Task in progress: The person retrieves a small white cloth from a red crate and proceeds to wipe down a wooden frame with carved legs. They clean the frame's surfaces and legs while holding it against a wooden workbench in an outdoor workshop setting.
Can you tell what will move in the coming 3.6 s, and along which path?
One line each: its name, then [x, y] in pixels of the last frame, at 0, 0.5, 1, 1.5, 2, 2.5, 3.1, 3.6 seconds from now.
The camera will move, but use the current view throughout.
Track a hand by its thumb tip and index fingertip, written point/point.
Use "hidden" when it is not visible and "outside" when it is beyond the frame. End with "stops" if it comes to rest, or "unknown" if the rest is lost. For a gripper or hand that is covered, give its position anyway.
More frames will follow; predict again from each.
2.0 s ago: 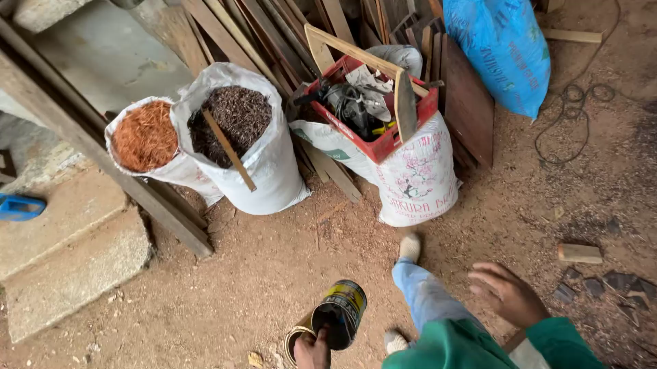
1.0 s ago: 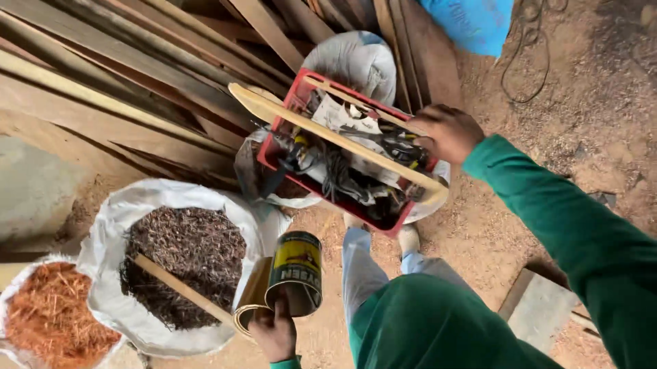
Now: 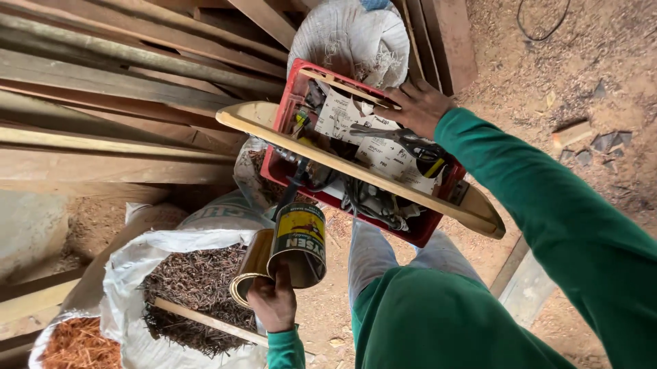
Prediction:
pair of open paint cans: [284, 251] [291, 247] [305, 232] [299, 201] [301, 165] [327, 131] stops
large cut-up white sandpaper sheet: [380, 144] [391, 142] [402, 133] [422, 127] [425, 117] [426, 118] [419, 123] [419, 123]
left hand: [281, 267]/[280, 284] [283, 264]/[283, 265] [295, 252]/[294, 259] [289, 215]/[287, 218] [290, 182]/[286, 192] [325, 144]/[310, 142] [312, 160]/[294, 149] [276, 216]/[279, 211]
right hand: [406, 116]/[379, 109] [413, 121]/[417, 113] [452, 118]/[457, 109] [476, 130]/[486, 119] [478, 135]/[487, 127] [475, 144]/[486, 135] [496, 157]/[506, 154] [486, 265]/[487, 264]

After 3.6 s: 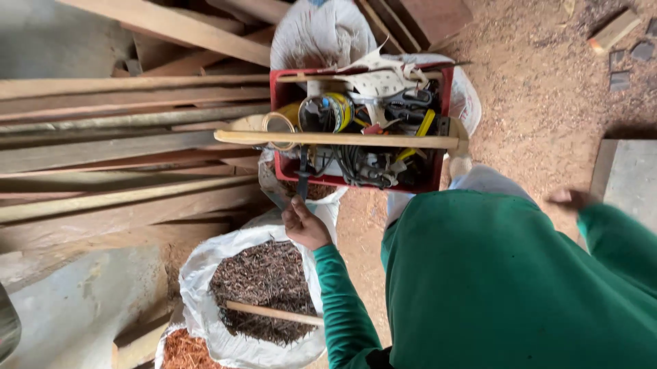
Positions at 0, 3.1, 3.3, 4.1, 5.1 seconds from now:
large cut-up white sandpaper sheet: [378, 79] hidden hidden hidden [420, 65]
right hand: [541, 202]/[546, 200] [409, 81]/[408, 60] [420, 62]/[418, 60] [407, 68]/[406, 71] [448, 88]/[447, 83]

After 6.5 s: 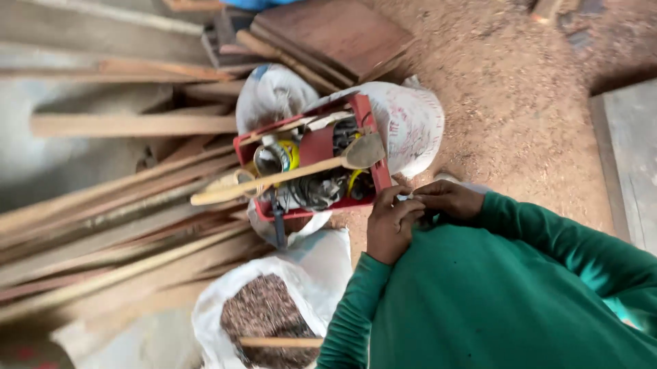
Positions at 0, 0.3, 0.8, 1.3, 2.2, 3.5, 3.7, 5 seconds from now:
large cut-up white sandpaper sheet: [328, 120] [328, 120] [328, 120] [303, 120] [337, 115] [325, 127] stops
left hand: [418, 213]/[419, 207] [429, 244]/[426, 240] [399, 278]/[387, 274] [326, 125]/[321, 113] [327, 115]/[332, 110] [379, 251]/[362, 245] [367, 217]/[336, 206] [375, 218]/[354, 199]
right hand: [422, 202]/[411, 206] [434, 237]/[428, 246] [398, 171]/[400, 165] [366, 121]/[368, 114] [358, 130]/[351, 118] [457, 217]/[452, 205] [488, 194]/[487, 184] [499, 209]/[501, 203]

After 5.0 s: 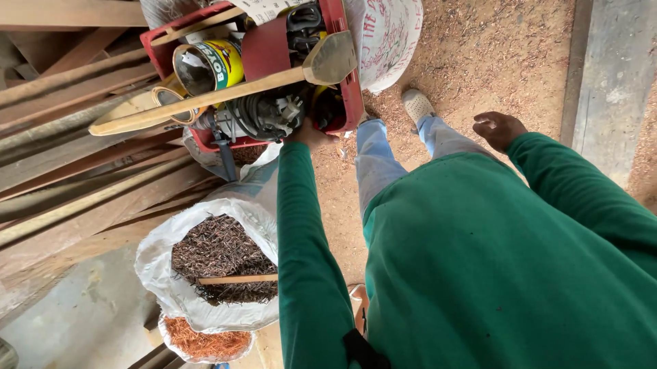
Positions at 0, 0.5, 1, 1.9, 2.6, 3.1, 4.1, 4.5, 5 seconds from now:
small white and reddish sandpaper scrap: hidden hidden hidden [301, 126] [373, 162] [472, 204] outside outside outside
left hand: [339, 138]/[313, 115] [337, 142]/[313, 119] [335, 143]/[313, 114] [319, 133]/[306, 112] [365, 178]/[347, 170] [475, 197]/[499, 178] outside outside outside
right hand: [475, 127]/[476, 120] [476, 130]/[477, 124] [471, 130]/[474, 124] [471, 123]/[471, 117] [388, 163]/[382, 165] [478, 174]/[473, 186] outside outside outside

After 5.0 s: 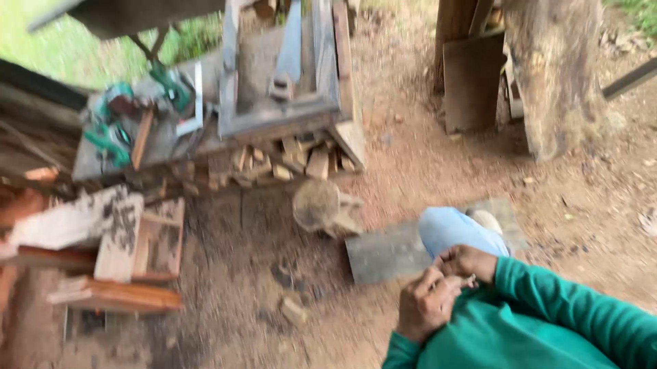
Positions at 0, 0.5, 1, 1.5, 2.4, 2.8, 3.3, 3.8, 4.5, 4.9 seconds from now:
small white and reddish sandpaper scrap: [464, 281] [391, 142] [356, 62] outside outside outside outside outside outside outside
left hand: [455, 288]/[452, 281] [383, 142]/[385, 136] [354, 66]/[357, 63] outside outside outside outside outside outside outside
right hand: [436, 266]/[436, 273] [383, 144]/[386, 149] [390, 10]/[389, 20] outside outside outside outside outside outside outside

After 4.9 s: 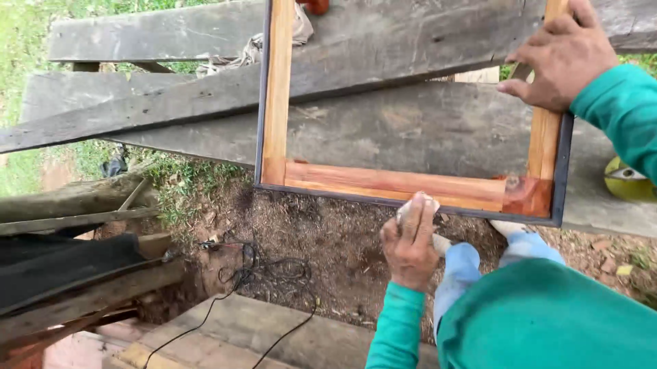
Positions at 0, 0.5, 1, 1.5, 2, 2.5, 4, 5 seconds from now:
small white and reddish sandpaper scrap: [418, 208] [347, 191] [466, 206] [530, 214] [461, 200] [397, 200] [483, 204] [536, 228]
left hand: [401, 217]/[397, 193] [336, 206]/[337, 188] [452, 224]/[453, 201] [506, 232]/[514, 204] [457, 228]/[471, 198] [386, 222]/[401, 197] [510, 223]/[516, 208] [543, 229]/[508, 214]
right hand: [503, 91]/[516, 57] [499, 89]/[512, 55] [495, 89]/[509, 61] [496, 88]/[506, 59] [495, 85]/[507, 61] [492, 87]/[505, 62] [490, 84]/[503, 62] [501, 71]/[514, 54]

